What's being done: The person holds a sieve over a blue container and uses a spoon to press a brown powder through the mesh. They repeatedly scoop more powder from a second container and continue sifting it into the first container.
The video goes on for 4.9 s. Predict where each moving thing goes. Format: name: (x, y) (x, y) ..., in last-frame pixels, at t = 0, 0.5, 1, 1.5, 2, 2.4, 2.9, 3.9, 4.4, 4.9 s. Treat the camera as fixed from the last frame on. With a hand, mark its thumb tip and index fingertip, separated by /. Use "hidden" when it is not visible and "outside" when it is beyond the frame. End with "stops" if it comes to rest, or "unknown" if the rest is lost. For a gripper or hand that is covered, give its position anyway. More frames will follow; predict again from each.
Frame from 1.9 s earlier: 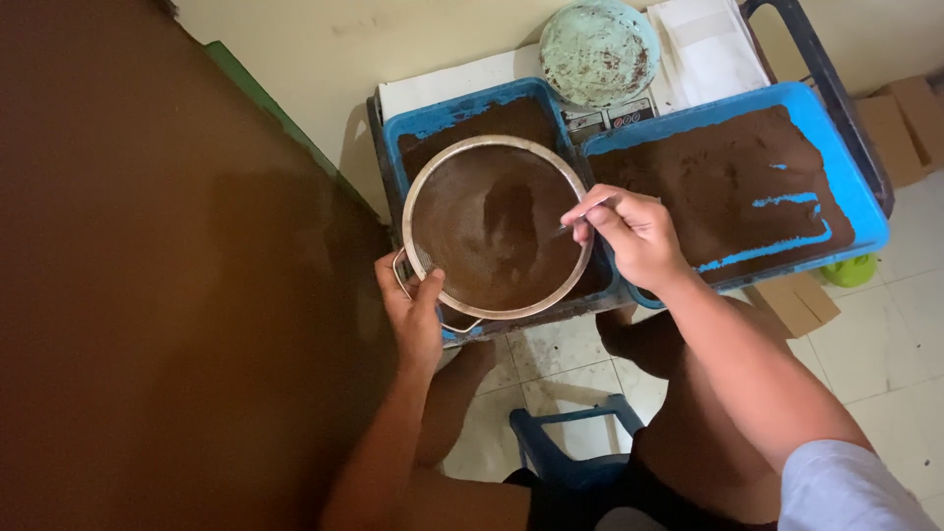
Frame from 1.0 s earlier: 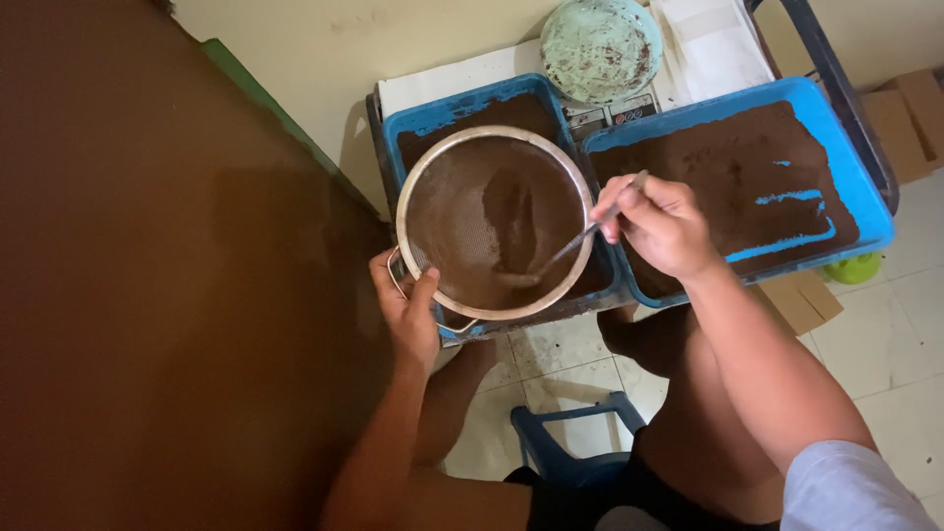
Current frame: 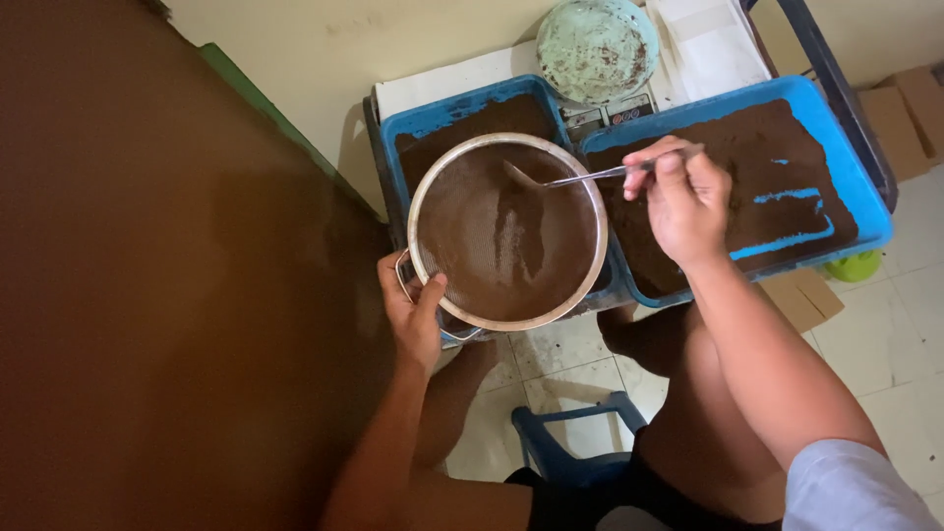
metal spoon: (593, 176) (581, 200) (567, 234) (582, 189) (579, 195) (586, 210) (591, 197) (580, 238) (591, 184) (565, 210)
right hand: (668, 158)/(634, 164) (621, 178)/(594, 188) (618, 194)/(587, 210) (651, 164)/(621, 173) (622, 162)/(600, 174) (605, 192)/(585, 203) (646, 175)/(609, 186) (606, 210)/(582, 227) (648, 169)/(616, 175) (617, 169)/(600, 183)

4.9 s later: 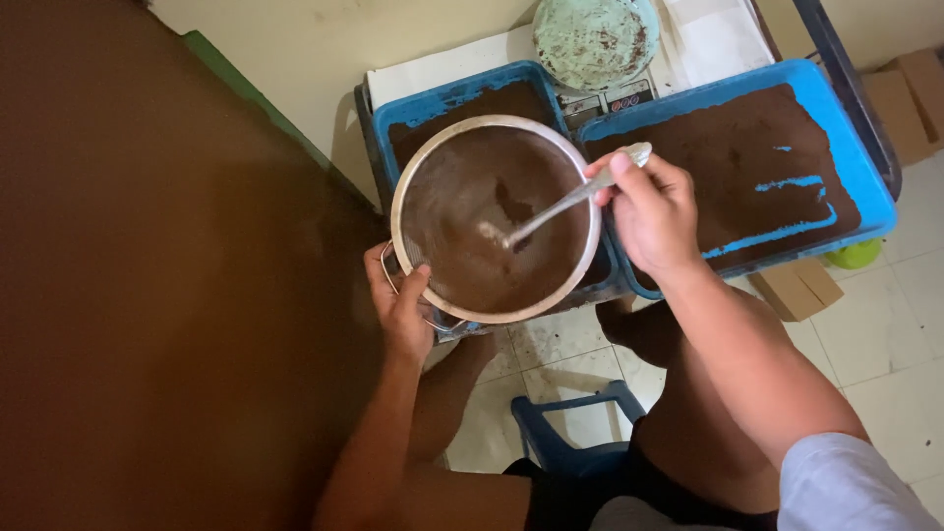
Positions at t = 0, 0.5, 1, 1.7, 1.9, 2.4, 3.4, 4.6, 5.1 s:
round metal mesh sieve: (496, 218) (488, 218) (509, 240) (481, 221) (476, 221) (463, 210) (459, 213) (457, 211) (492, 239)
metal spoon: (563, 202) (550, 201) (525, 237) (529, 197) (537, 201) (538, 216) (536, 224) (541, 190) (560, 204)
left hand: (426, 267)/(397, 246) (425, 264)/(399, 246) (444, 271)/(418, 246) (423, 262)/(395, 243) (420, 265)/(389, 247) (408, 260)/(377, 242) (401, 260)/(372, 243) (402, 260)/(371, 241) (419, 270)/(397, 243)
right hand: (617, 160)/(599, 174) (574, 194)/(575, 182) (528, 253)/(524, 245) (527, 204)/(528, 199) (528, 206)/(531, 208) (539, 221)/(528, 216) (529, 223)/(533, 231) (545, 197)/(538, 200) (551, 208)/(542, 211)

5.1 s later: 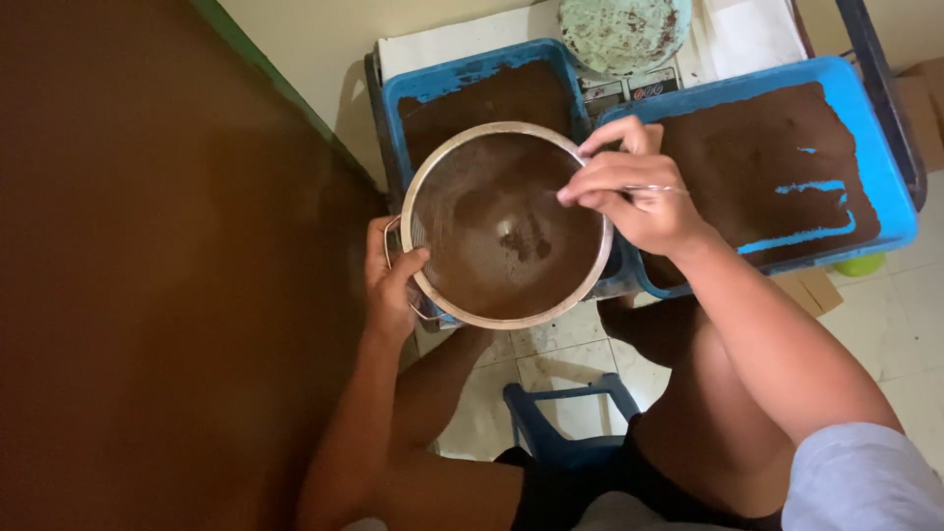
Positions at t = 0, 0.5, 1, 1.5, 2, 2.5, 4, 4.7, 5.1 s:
round metal mesh sieve: (507, 226) (503, 221) (493, 209) (472, 198) (478, 199) (482, 204) (474, 197) (473, 196) (486, 209)
metal spoon: (587, 195) (574, 180) (560, 183) (530, 248) (559, 182) (558, 167) (544, 217) (553, 192) (568, 208)
left hand: (429, 254)/(407, 223) (425, 253)/(401, 222) (418, 241)/(394, 214) (404, 238)/(374, 219) (410, 239)/(380, 216) (412, 243)/(383, 219) (408, 241)/(377, 218) (409, 238)/(376, 214) (411, 242)/(386, 216)
right hand: (578, 198)/(566, 200) (579, 204)/(563, 188) (554, 194)/(552, 188) (531, 260)/(528, 251) (561, 196)/(551, 189) (557, 181)/(547, 171) (552, 240)/(536, 224) (553, 199)/(546, 195) (565, 220)/(559, 215)

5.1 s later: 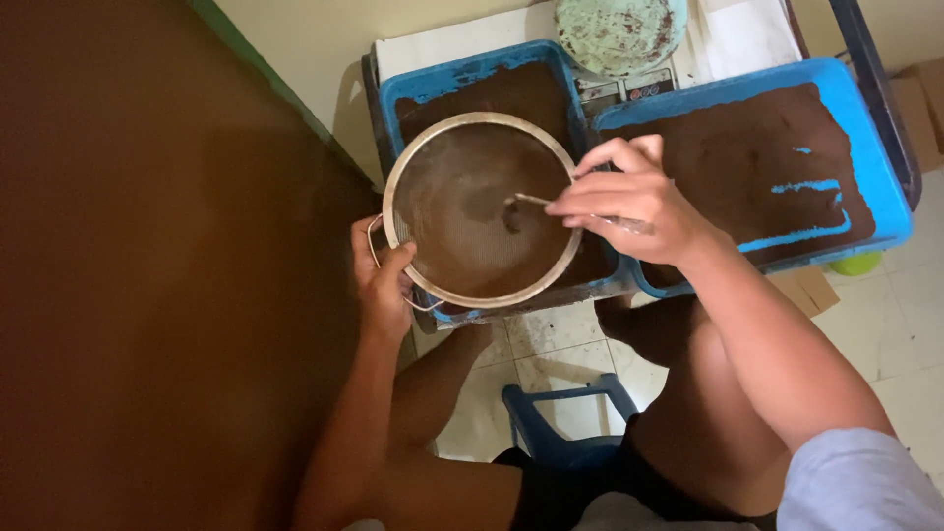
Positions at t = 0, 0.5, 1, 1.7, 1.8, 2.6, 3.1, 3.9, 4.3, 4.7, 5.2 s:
round metal mesh sieve: (482, 209) (488, 214) (492, 217) (482, 211) (483, 210) (491, 220) (477, 205) (482, 211) (471, 198) (452, 194) (571, 84)
metal spoon: (563, 208) (556, 186) (545, 191) (548, 187) (547, 185) (544, 203) (553, 183) (556, 189) (570, 178) (749, 63) (938, 43)
left hand: (408, 243)/(383, 217) (409, 246)/(388, 220) (424, 250)/(398, 222) (416, 249)/(388, 222) (416, 248)/(387, 221) (428, 250)/(402, 220) (411, 248)/(384, 219) (416, 250)/(388, 220) (410, 253)/(380, 226) (402, 252)/(370, 230) (529, 156)/(494, 108)
right hand: (560, 219)/(555, 215) (554, 195)/(547, 188) (548, 209)/(539, 197) (544, 196)/(536, 187) (541, 196)/(537, 189) (537, 207)/(543, 208) (551, 195)/(542, 182) (550, 197)/(551, 196) (572, 190)/(560, 181) (781, 84)/(742, 80) outside/(935, 59)

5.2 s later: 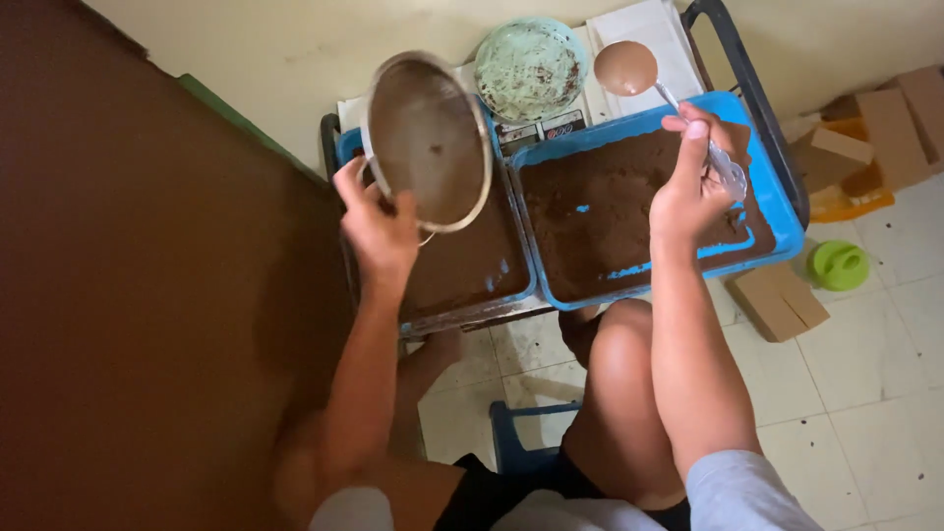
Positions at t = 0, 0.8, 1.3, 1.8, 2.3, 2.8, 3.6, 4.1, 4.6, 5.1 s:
round metal mesh sieve: (428, 143) (489, 105) (585, 124) (467, 134) (418, 171) (411, 210) (400, 205) (395, 239) (402, 242) (407, 243)
metal spoon: (674, 103) (818, 127) (843, 134) (829, 139) (713, 130) (693, 135) (722, 192) (622, 248) (561, 257) (595, 242)
left hand: (400, 198)/(368, 165) (449, 159)/(429, 117) (544, 181)/(542, 149) (435, 197)/(421, 166) (370, 224)/(350, 211) (369, 269)/(347, 255) (351, 248)/(326, 225) (346, 285)/(324, 265) (352, 287)/(329, 269) (358, 287)/(332, 270)
right hand: (703, 126)/(684, 114) (858, 150)/(827, 136) (884, 156)/(846, 141) (864, 154)/(839, 139) (742, 134)/(719, 131) (724, 125)/(702, 161) (725, 192)/(723, 192) (622, 266)/(617, 272) (542, 264)/(553, 268) (612, 231)/(598, 244)

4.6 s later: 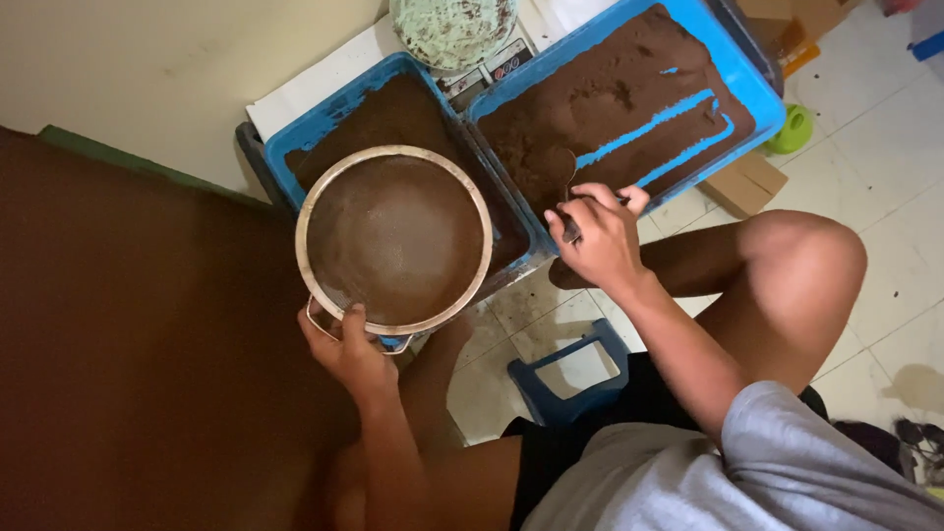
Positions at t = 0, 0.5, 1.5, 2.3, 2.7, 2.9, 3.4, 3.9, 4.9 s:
round metal mesh sieve: (394, 239) (398, 237) (414, 238) (348, 231) stops
metal spoon: (566, 199) (596, 173) (446, 225) (562, 122) (501, 126) (521, 159) (582, 217) (516, 117) (579, 200)
left hand: (358, 306)/(324, 296) (363, 304)/(326, 295) (371, 298)/(346, 288) (324, 302)/(297, 294) (330, 302)/(305, 293) (326, 299)/(288, 299) (326, 304)/(288, 302) (327, 308)/(299, 298) (328, 305)/(290, 305)
right hand: (549, 213)/(561, 214) (612, 155)/(599, 173) (453, 238)/(452, 239) (565, 138)/(552, 133) (504, 144)/(495, 142) (526, 178)/(526, 177) (594, 242)/(595, 243) (529, 132)/(518, 133) (593, 220)/(590, 220)

